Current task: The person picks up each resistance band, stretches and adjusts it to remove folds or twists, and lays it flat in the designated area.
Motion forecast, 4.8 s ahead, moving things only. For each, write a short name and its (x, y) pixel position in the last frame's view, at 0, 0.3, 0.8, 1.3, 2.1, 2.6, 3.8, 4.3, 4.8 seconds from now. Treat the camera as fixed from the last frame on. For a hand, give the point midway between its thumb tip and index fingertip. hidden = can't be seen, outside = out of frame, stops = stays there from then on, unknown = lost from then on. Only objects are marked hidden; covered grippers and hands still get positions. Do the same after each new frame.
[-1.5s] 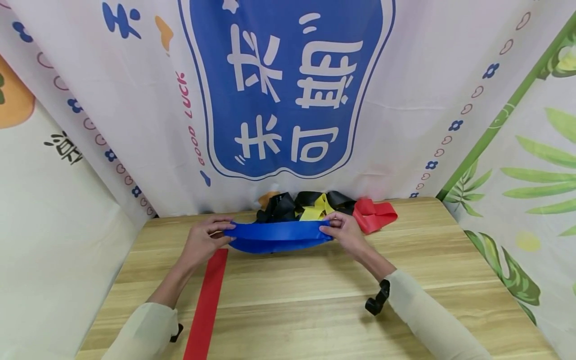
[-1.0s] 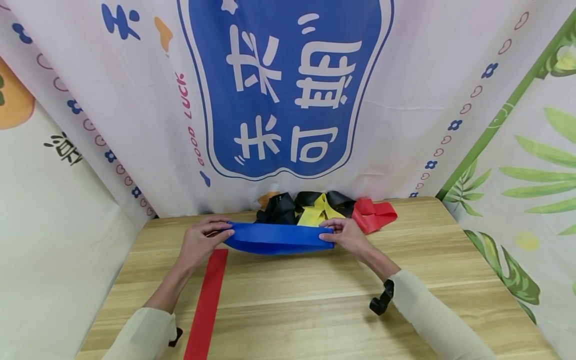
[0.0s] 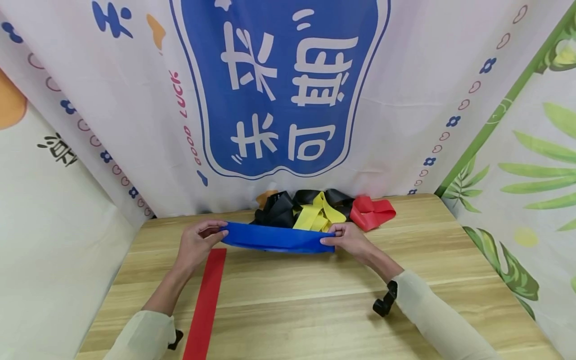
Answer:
blue resistance band: (277, 239) (279, 240) (280, 245) (281, 248) (275, 248) (275, 249) (276, 247) (270, 245) (263, 243)
left hand: (220, 228) (221, 231) (221, 234) (223, 237) (230, 235) (231, 234) (223, 226) (214, 219) (206, 216)
right hand: (316, 240) (317, 239) (312, 238) (311, 242) (308, 249) (306, 250) (302, 254) (304, 261) (305, 264)

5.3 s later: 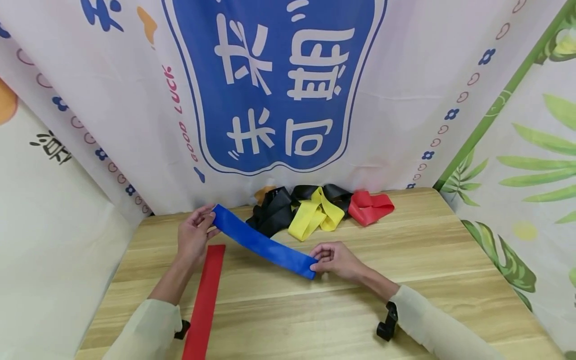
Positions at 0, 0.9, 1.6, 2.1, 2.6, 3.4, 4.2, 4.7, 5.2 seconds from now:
blue resistance band: (262, 246) (262, 259) (249, 274) (242, 285) (235, 294) stops
left hand: (208, 210) (218, 218) (220, 222) (227, 229) (228, 234) (228, 242) stops
right hand: (302, 263) (289, 291) (260, 318) (237, 329) (225, 341) (216, 350) (217, 352) (221, 352) (223, 349)

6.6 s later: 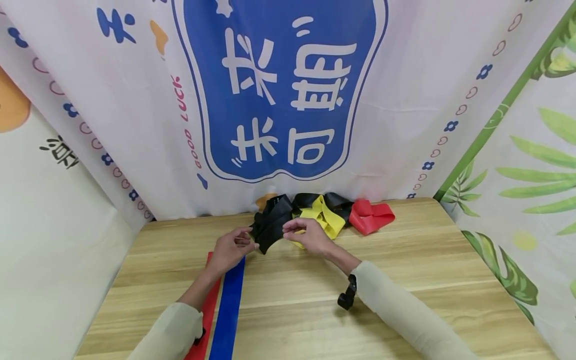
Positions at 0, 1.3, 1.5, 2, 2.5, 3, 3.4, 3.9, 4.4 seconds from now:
black resistance band: (273, 222) (274, 225) (274, 224) (274, 225) (275, 226) (277, 228) (280, 227) (285, 225) (288, 226)
left hand: (248, 237) (251, 237) (251, 237) (254, 239) (256, 244) (253, 245) (251, 245) (255, 248) (259, 249)
right hand: (276, 232) (276, 210) (276, 211) (275, 210) (278, 211) (282, 210) (286, 206) (297, 205) (304, 204)

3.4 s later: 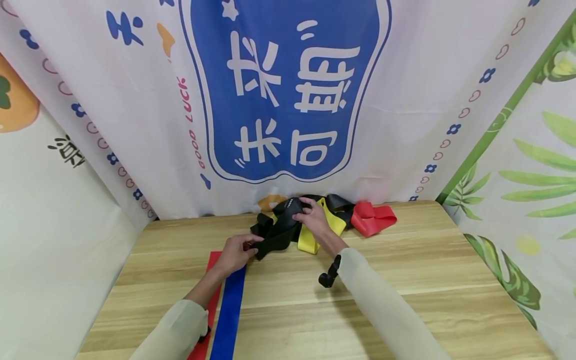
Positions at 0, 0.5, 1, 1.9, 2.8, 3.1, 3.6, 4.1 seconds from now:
black resistance band: (282, 228) (287, 226) (290, 227) (295, 226) (295, 227) stops
left hand: (253, 245) (257, 248) (261, 249) (260, 246) (257, 241) (253, 238) (247, 237) (243, 238)
right hand: (288, 207) (299, 206) (306, 205) (314, 202) (322, 206) (326, 205) (327, 210) (327, 212)

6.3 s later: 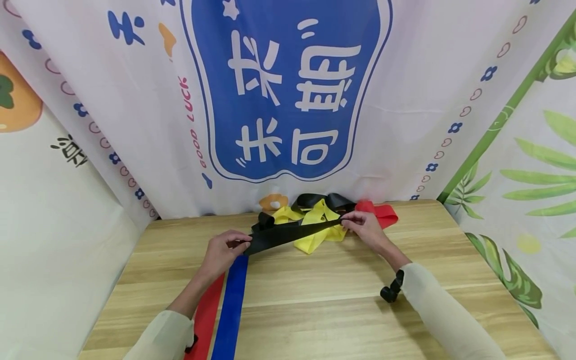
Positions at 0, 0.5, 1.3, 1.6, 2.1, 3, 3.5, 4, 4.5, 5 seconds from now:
black resistance band: (291, 233) (292, 236) (288, 244) (288, 248) (287, 255) (283, 269) (275, 272) (270, 279) (267, 287) (262, 297)
left hand: (243, 241) (246, 248) (238, 260) (238, 267) (242, 282) (242, 306) (242, 317) (241, 328) (241, 341) (239, 350)
right hand: (334, 220) (333, 218) (329, 224) (326, 223) (318, 219) (302, 221) (289, 221) (278, 225) (270, 232) (262, 240)

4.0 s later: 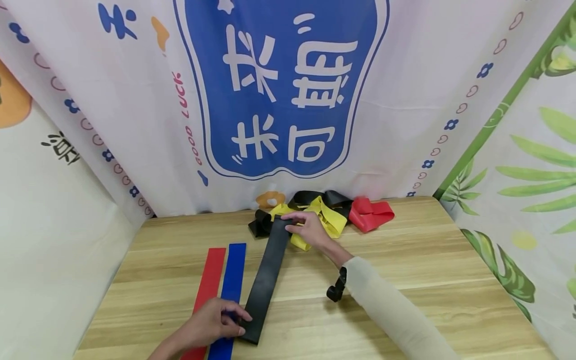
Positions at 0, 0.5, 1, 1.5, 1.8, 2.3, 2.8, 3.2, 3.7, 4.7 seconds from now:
black resistance band: (267, 277) (264, 285) (259, 295) (256, 298) stops
left hand: (238, 326) (238, 339) (236, 348) (235, 354) (234, 356) (234, 359) (234, 358) (237, 349) (241, 300) (237, 232)
right hand: (275, 223) (267, 230) (258, 238) (254, 242) (252, 243) (251, 245) (252, 246) (255, 246) (267, 240) (282, 229)

